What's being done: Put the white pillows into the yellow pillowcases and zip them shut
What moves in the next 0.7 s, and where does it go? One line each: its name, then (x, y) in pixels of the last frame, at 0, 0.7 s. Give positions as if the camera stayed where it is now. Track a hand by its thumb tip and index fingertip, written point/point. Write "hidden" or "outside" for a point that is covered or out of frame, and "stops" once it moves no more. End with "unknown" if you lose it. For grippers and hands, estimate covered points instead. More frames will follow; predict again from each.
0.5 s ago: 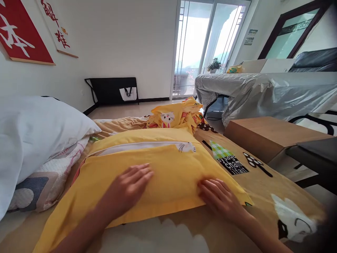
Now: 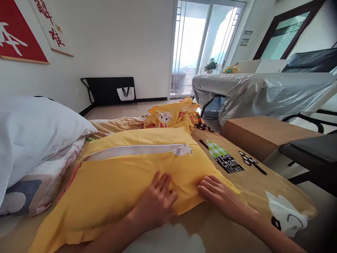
left hand: (178, 214)/(171, 193) (172, 205)/(170, 204)
right hand: (201, 192)/(203, 198) (212, 183)/(214, 181)

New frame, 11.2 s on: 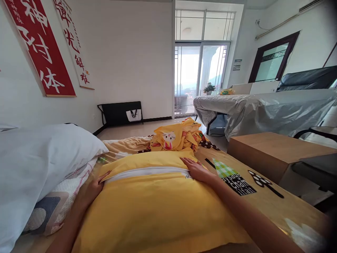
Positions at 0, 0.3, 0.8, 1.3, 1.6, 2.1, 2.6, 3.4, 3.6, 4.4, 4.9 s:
pillow in yellow pillowcase: (154, 197) (157, 196) (158, 192) (164, 189) (165, 187) (163, 185) stops
left hand: (104, 182)/(110, 173) (123, 175)/(129, 167) (171, 177)/(174, 179) (173, 182)/(174, 184) (190, 179)/(192, 182) (195, 171)/(200, 176) (199, 170)/(201, 176) (197, 171)/(200, 175) (196, 169)/(198, 172) (195, 167)/(195, 168) (190, 167)/(189, 173)
right hand: (190, 170)/(180, 158) (190, 167)/(180, 163) (184, 171)/(185, 178) (201, 172)/(197, 175) (202, 170)/(200, 174) (202, 169)/(203, 175) (200, 169)/(203, 174) (200, 167)/(203, 172) (199, 170)/(202, 172) (200, 167)/(202, 172) (198, 170)/(199, 172)

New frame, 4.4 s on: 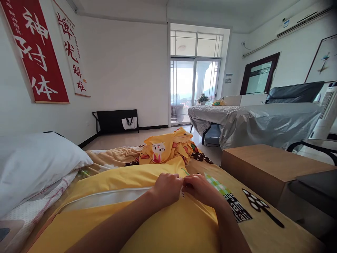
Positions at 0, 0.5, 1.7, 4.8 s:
left hand: (178, 188)/(179, 188) (172, 188)/(171, 196) (157, 202)/(161, 203) unknown
right hand: (184, 187)/(187, 193) (182, 191)/(184, 194) (183, 193)/(179, 197) (178, 179)/(179, 188)

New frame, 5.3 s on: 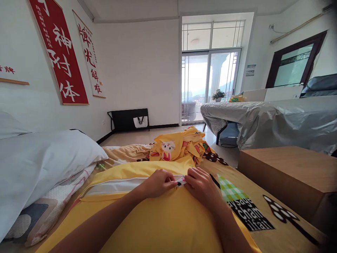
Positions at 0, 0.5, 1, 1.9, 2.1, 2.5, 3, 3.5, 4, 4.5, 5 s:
pillow in yellow pillowcase: (150, 207) (150, 209) (150, 208) (150, 208) (148, 208) (149, 209) (149, 210) (148, 210) (149, 209) (150, 210) (150, 215)
left hand: (177, 183)/(172, 189) (175, 188)/(171, 189) (174, 184)/(168, 187) (174, 177)/(173, 184) (185, 178)/(184, 183) (186, 182)/(185, 187) (183, 180)/(182, 185) (172, 179)/(169, 186) (165, 182)/(163, 190) (156, 183)/(152, 192) (149, 192)/(145, 202)
right hand: (187, 176)/(190, 187) (189, 179)/(186, 184) (191, 181)/(187, 187) (192, 183)/(191, 190) (192, 182)/(192, 190) (191, 183)/(191, 189) (188, 182)/(190, 190) (183, 183)/(177, 181) (185, 190)/(183, 195) (188, 193)/(187, 201) (193, 201)/(191, 209)

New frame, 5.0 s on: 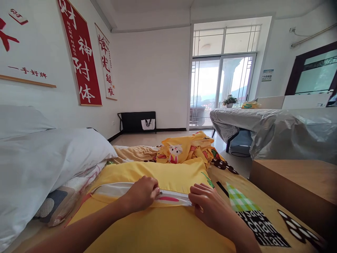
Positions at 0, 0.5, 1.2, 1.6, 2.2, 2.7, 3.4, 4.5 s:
pillow in yellow pillowcase: (158, 211) (147, 215) (145, 214) (148, 218) (147, 218) (146, 216) (148, 217) (146, 210)
left hand: (158, 190)/(154, 198) (139, 190)/(133, 200) (125, 197)/(118, 209) (107, 198)/(100, 210) (82, 199)/(76, 212) (79, 202)/(77, 210) (77, 202)/(75, 209) (92, 195)/(93, 197)
right hand: (200, 203)/(198, 210) (178, 198)/(171, 203) (147, 203)/(146, 211) (148, 208)/(146, 217) (153, 214)/(145, 225) (156, 216)/(145, 227) (155, 217)/(146, 228) (150, 202)/(150, 204)

